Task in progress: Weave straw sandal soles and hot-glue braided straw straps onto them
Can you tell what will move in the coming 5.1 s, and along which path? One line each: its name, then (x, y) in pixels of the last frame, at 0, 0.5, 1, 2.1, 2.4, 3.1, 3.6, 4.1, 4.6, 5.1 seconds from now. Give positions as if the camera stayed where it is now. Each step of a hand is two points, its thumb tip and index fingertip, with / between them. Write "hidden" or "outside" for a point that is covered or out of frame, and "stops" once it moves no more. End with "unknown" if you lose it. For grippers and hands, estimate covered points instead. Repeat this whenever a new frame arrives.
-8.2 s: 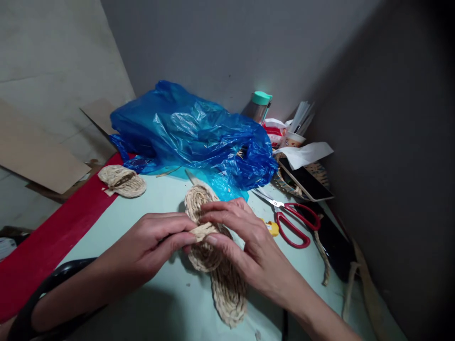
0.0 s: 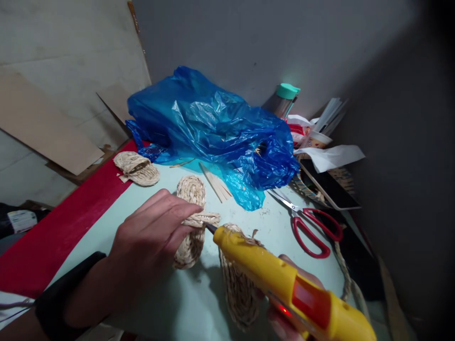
woven straw sandal with strap: (190, 221) (190, 221) (187, 220) (203, 242) (204, 245) (209, 251) (210, 239) (208, 238) (207, 235) (206, 235)
yellow hot glue gun: hidden hidden (299, 240) (283, 236) stops
left hand: (189, 214)/(202, 214) (190, 213)/(199, 210) (185, 211)/(195, 209) (190, 233)/(211, 236) (195, 237)/(209, 237) (202, 234)/(214, 244) (205, 231)/(210, 242) (204, 231)/(206, 242) (185, 229)/(193, 218) (191, 237)/(206, 232)

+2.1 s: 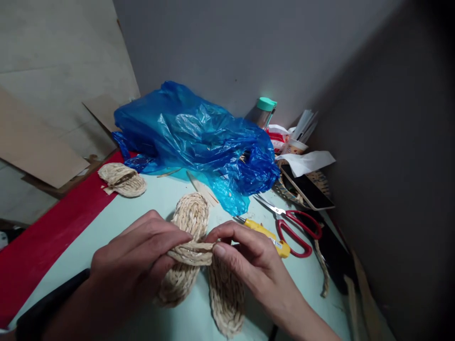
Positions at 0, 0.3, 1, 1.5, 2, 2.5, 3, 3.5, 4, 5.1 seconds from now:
woven straw sandal with strap: (185, 249) (186, 252) (192, 258) (195, 246) (193, 246) (191, 243) stops
left hand: (172, 242)/(192, 242) (178, 245)/(191, 244) (185, 242)/(196, 251) (190, 239)/(194, 250) (189, 239)/(191, 250) (169, 238)/(177, 227) (176, 246)/(191, 240) (177, 249)/(191, 241) (173, 249)/(191, 248) (167, 254)/(186, 241)
right hand: (212, 246)/(206, 252) (212, 251)/(205, 257) (215, 260)/(205, 260) (211, 253)/(203, 257) (208, 256)/(201, 258) (205, 253)/(201, 252) (203, 259)/(197, 260) (203, 258)/(199, 266) (203, 258)/(203, 273) (201, 257)/(198, 264)

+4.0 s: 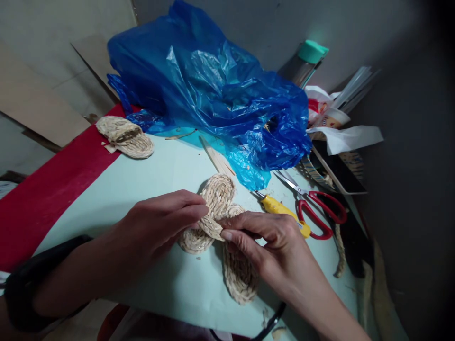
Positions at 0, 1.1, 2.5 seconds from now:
woven straw sandal with strap: (208, 215) (205, 216) (142, 215)
left hand: (188, 219)/(209, 220) (179, 223)/(203, 212) (25, 172)/(66, 163)
right hand: (223, 232)/(222, 247) (221, 230)/(216, 237) (161, 197)/(147, 195)

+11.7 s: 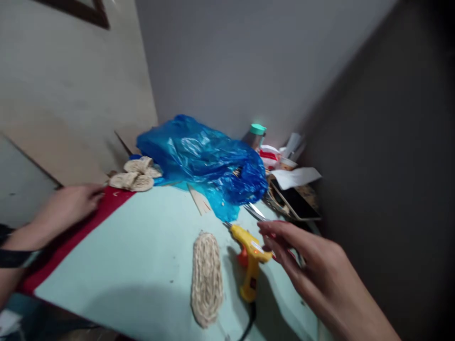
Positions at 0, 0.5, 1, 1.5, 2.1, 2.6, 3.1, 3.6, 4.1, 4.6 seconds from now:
woven straw sole: (207, 278) (207, 278) (207, 278) (207, 278) (207, 278) (207, 278) (207, 278) (203, 289) (202, 231) (206, 239)
yellow hot glue gun: (250, 254) (250, 254) (252, 258) (247, 244) (250, 246) stops
right hand: (271, 240)/(258, 232) (285, 218)/(279, 225) (253, 232)/(260, 254) (240, 263)/(233, 248) (264, 233)/(260, 238) (260, 233)/(255, 243) (233, 254)/(231, 260) (217, 256)/(213, 233) (217, 205)/(218, 209) (212, 205)/(207, 206)

